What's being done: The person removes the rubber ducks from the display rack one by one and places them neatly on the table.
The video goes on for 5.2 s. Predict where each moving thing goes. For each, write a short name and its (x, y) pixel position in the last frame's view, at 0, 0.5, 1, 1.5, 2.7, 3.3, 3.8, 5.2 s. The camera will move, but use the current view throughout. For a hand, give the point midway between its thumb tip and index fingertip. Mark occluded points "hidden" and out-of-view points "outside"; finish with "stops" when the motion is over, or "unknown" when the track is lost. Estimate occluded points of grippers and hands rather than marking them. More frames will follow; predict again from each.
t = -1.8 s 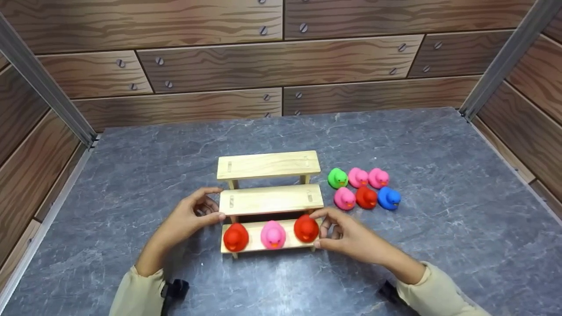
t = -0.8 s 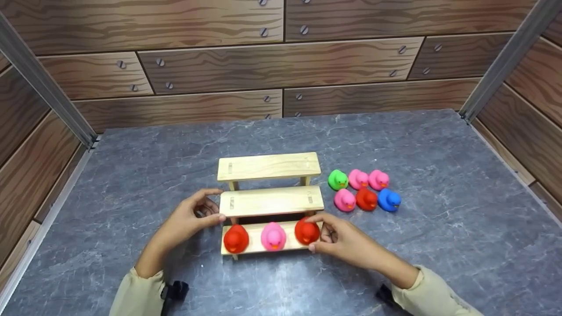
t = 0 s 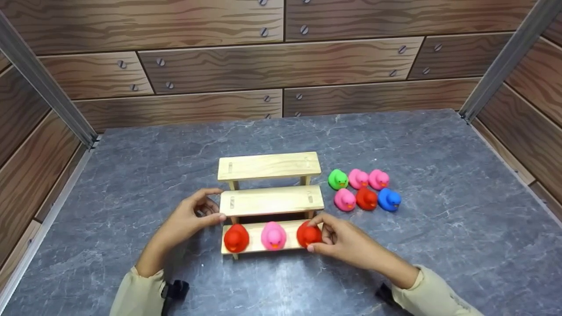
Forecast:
red rubber duck: (309, 234) (316, 234) (337, 228) (349, 226) (353, 223) stops
right hand: (315, 240) (324, 242) (345, 236) (358, 232) (363, 229) (362, 228) (361, 226) (337, 229)

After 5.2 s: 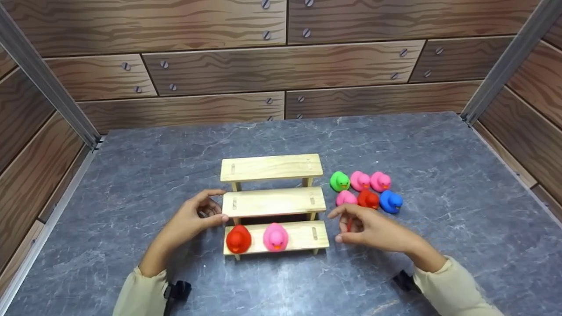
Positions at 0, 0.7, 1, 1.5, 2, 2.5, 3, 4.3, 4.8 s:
right hand: (339, 231) (321, 233) (308, 235) (297, 234) (290, 238) (286, 239) (286, 240) (284, 244) (292, 243)

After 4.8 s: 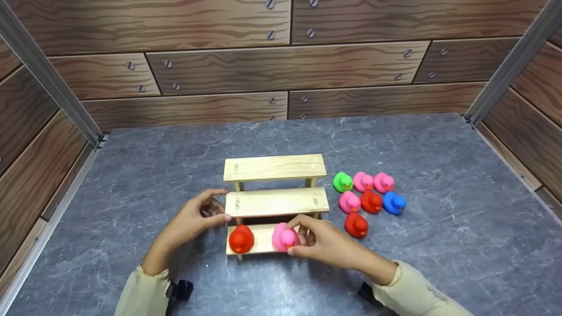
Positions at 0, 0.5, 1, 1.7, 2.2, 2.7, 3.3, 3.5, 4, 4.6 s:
pink rubber duck: (284, 238) (305, 236) (320, 233) (343, 232) (359, 229) (376, 226) (384, 223) stops
right hand: (295, 243) (314, 243) (329, 239) (352, 238) (369, 235) (384, 230) (392, 228) (393, 229) (391, 229) (388, 229)

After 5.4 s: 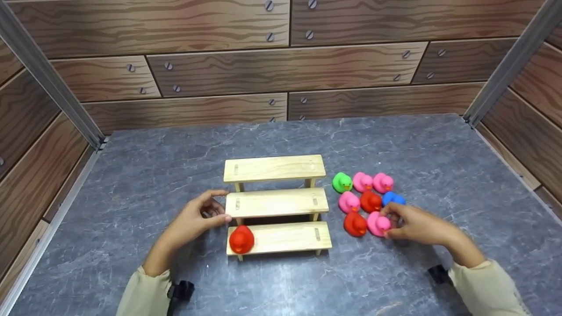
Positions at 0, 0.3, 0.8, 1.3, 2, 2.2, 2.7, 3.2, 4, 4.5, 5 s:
right hand: (387, 229) (387, 228) (389, 225) (378, 229) (354, 237) (343, 237) (319, 237) (292, 242) (258, 249) (249, 249) (247, 248)

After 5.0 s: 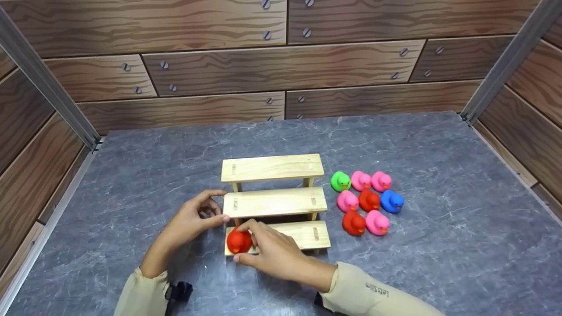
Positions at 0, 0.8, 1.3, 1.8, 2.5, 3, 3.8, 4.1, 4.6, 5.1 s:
red rubber duck: (239, 241) (249, 249) (272, 242) (302, 229) (351, 221) (378, 220) (407, 215) (409, 218) (406, 222) (404, 224)
right hand: (245, 248) (257, 254) (281, 248) (312, 235) (362, 229) (389, 225) (416, 222) (417, 223) (415, 227) (413, 228)

